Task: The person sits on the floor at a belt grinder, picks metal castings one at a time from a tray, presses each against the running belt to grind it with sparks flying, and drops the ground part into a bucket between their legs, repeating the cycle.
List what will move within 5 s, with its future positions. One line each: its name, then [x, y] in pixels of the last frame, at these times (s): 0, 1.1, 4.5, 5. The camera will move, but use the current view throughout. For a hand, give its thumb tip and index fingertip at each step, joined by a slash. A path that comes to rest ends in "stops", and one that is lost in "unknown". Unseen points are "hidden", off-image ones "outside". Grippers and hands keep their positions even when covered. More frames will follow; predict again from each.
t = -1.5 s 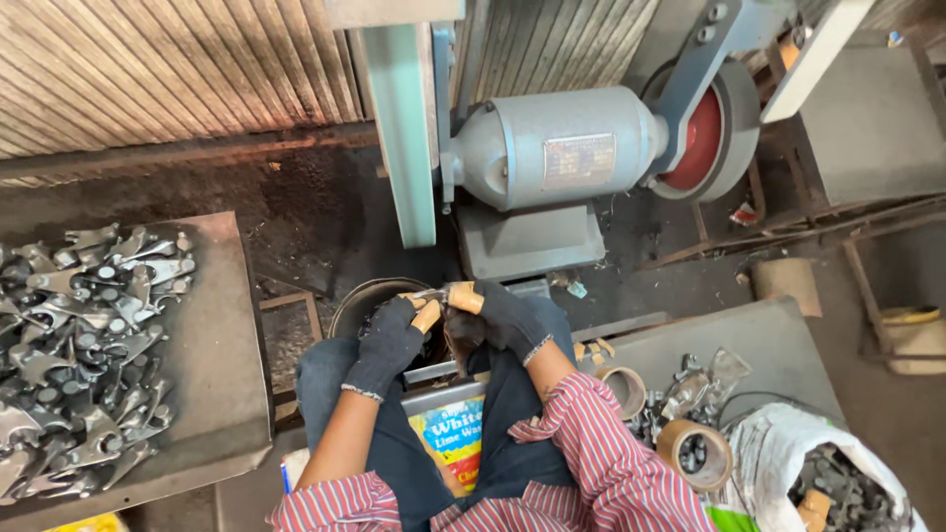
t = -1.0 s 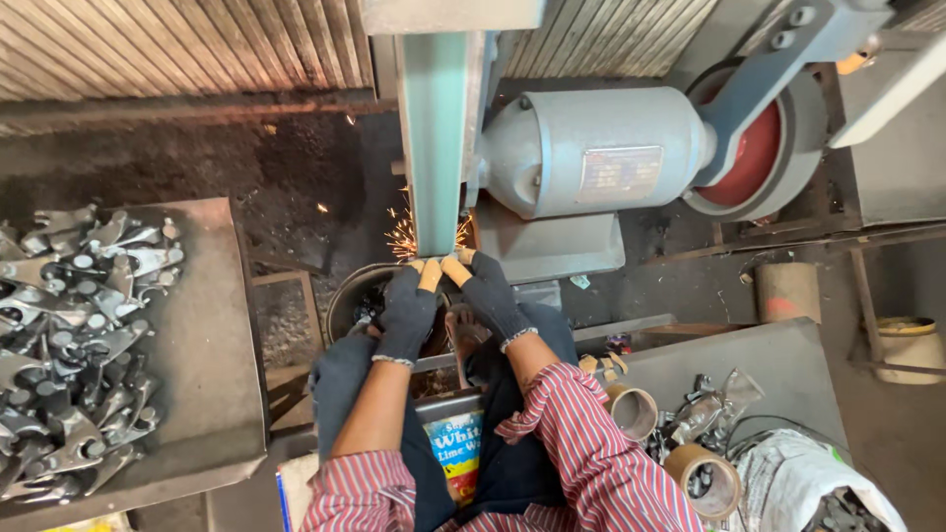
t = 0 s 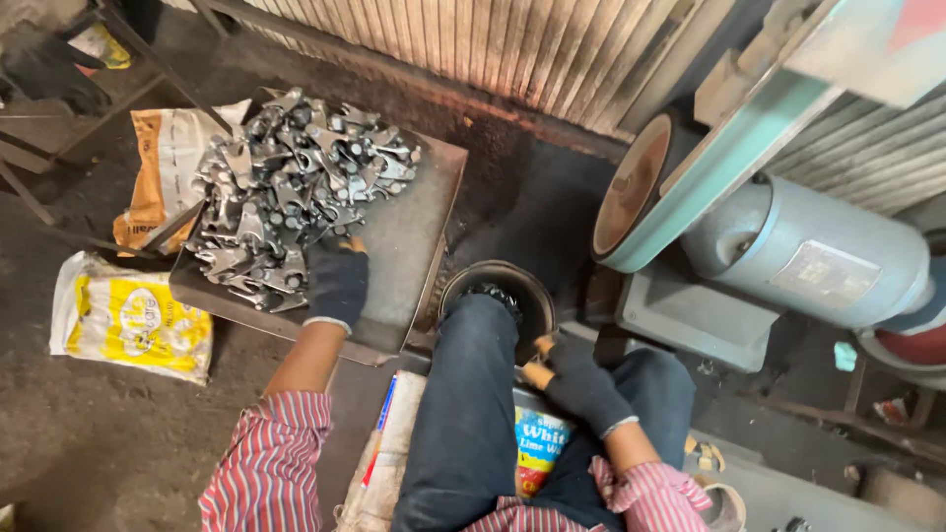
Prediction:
left hand: [354, 254]/[355, 232] [576, 390]/[570, 369] unknown
right hand: [533, 368]/[541, 352] [748, 495]/[772, 462] unknown

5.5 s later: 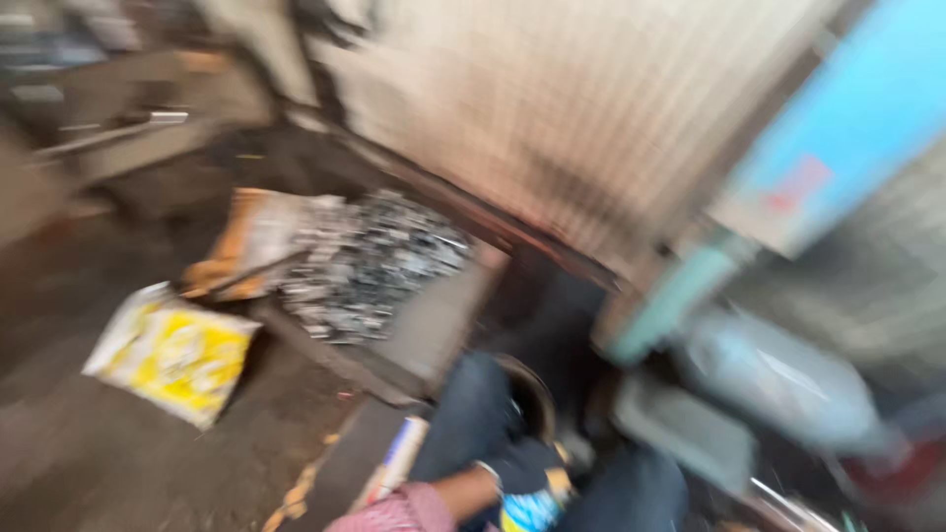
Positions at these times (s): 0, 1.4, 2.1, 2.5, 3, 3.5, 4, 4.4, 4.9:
forked metal casting: hidden [596, 396] [592, 384] [600, 396] [568, 425] hidden hidden hidden hidden
forked metal casting: hidden hidden hidden hidden hidden [469, 338] [570, 428] [590, 384] [600, 409]
left hand: [566, 489]/[562, 478] [589, 400]/[584, 399] [581, 392]/[581, 397] [597, 395]/[589, 398] [440, 321]/[437, 309] [460, 329]/[462, 317] [560, 431]/[557, 444] [587, 381]/[582, 382] [594, 420]/[598, 402]
right hand: [670, 492]/[686, 463] [605, 392]/[598, 392] [598, 392]/[588, 393] [609, 395]/[599, 394] [576, 432]/[581, 425] [514, 447]/[518, 437] [579, 437]/[571, 428] [594, 382]/[586, 383] [618, 418]/[620, 408]

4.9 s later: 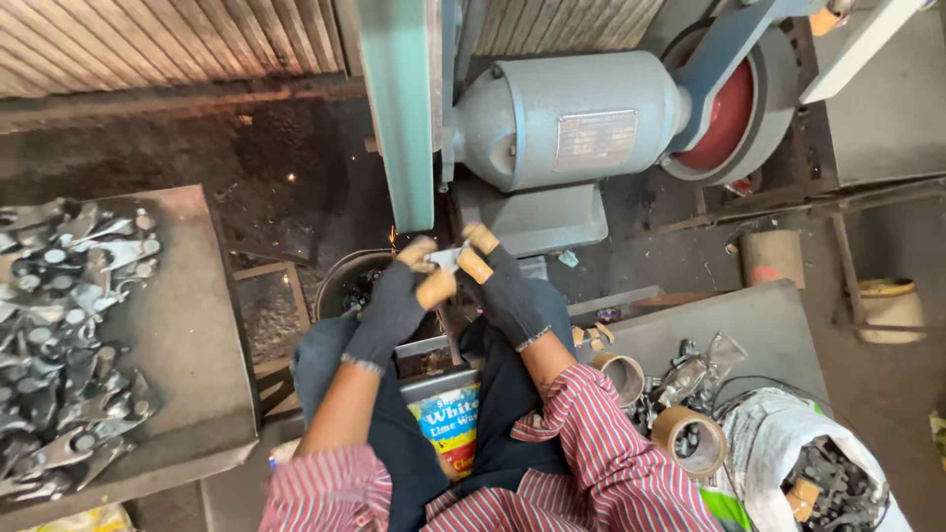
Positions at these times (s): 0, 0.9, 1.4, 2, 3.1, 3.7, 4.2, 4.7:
forked metal casting: [443, 260] [446, 236] hidden hidden hidden hidden hidden hidden
forked metal casting: hidden hidden hidden hidden [430, 302] [421, 238] [449, 235] [429, 257]
left hand: [444, 279]/[437, 253] [453, 236]/[451, 239] [136, 341]/[126, 317] [133, 304]/[127, 304] [425, 313]/[427, 308] [419, 247]/[425, 260] [446, 241]/[446, 238] [429, 267]/[432, 285]
right hand: [465, 255]/[461, 239] [453, 241]/[451, 235] [411, 333]/[416, 315] [419, 378]/[418, 346] [444, 307]/[429, 307] [431, 244]/[422, 241] [460, 239]/[449, 239] [450, 267]/[442, 257]

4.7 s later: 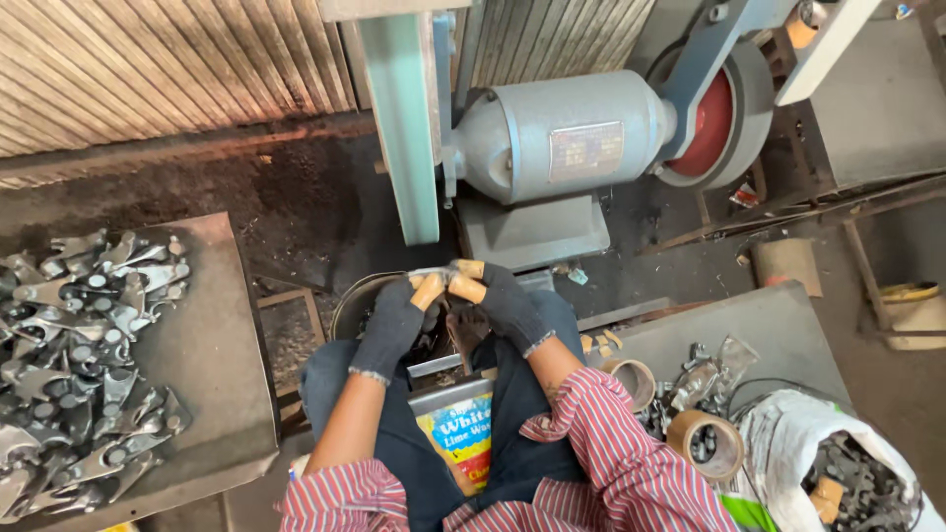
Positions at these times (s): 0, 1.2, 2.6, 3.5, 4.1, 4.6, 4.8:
forked metal casting: [436, 273] [428, 334] hidden hidden hidden hidden hidden
forked metal casting: hidden hidden [448, 320] [429, 260] [447, 305] [428, 257] [440, 259]
left hand: [436, 282]/[440, 301] [177, 386]/[176, 375] [408, 330]/[391, 310] [424, 264]/[424, 270] [449, 312]/[443, 299] [424, 272]/[425, 260] [435, 270]/[431, 267]
right hand: [456, 281]/[448, 272] [437, 345]/[437, 332] [453, 327]/[450, 306] [435, 260]/[431, 256] [462, 284]/[454, 289] [435, 256]/[428, 255] [443, 256]/[437, 261]

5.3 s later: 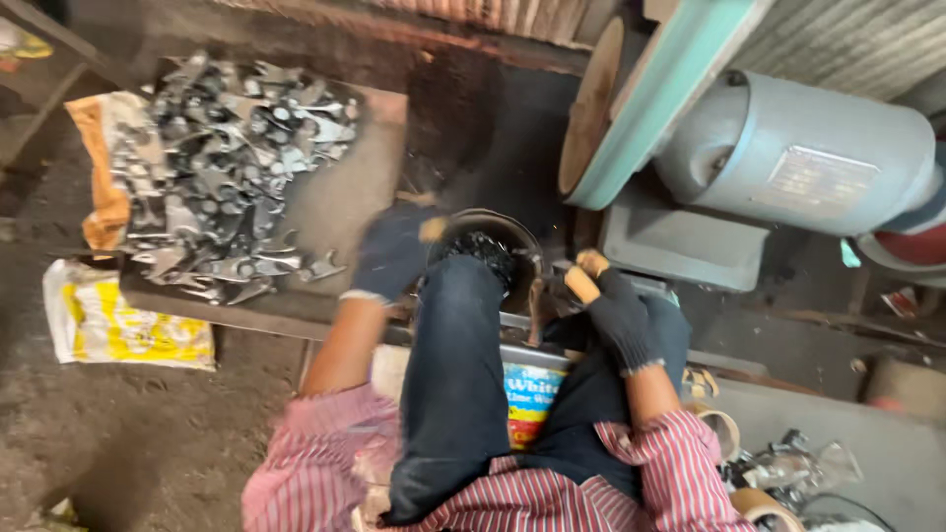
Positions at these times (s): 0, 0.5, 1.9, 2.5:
forked metal casting: [321, 267] [500, 272] [557, 273] [583, 217]
left hand: [433, 238]/[436, 225] [481, 280]/[473, 263] [562, 286]/[559, 269] [571, 225]/[563, 223]
right hand: [568, 275]/[573, 263] [516, 301]/[515, 281] [580, 261]/[566, 275] [585, 218]/[571, 215]

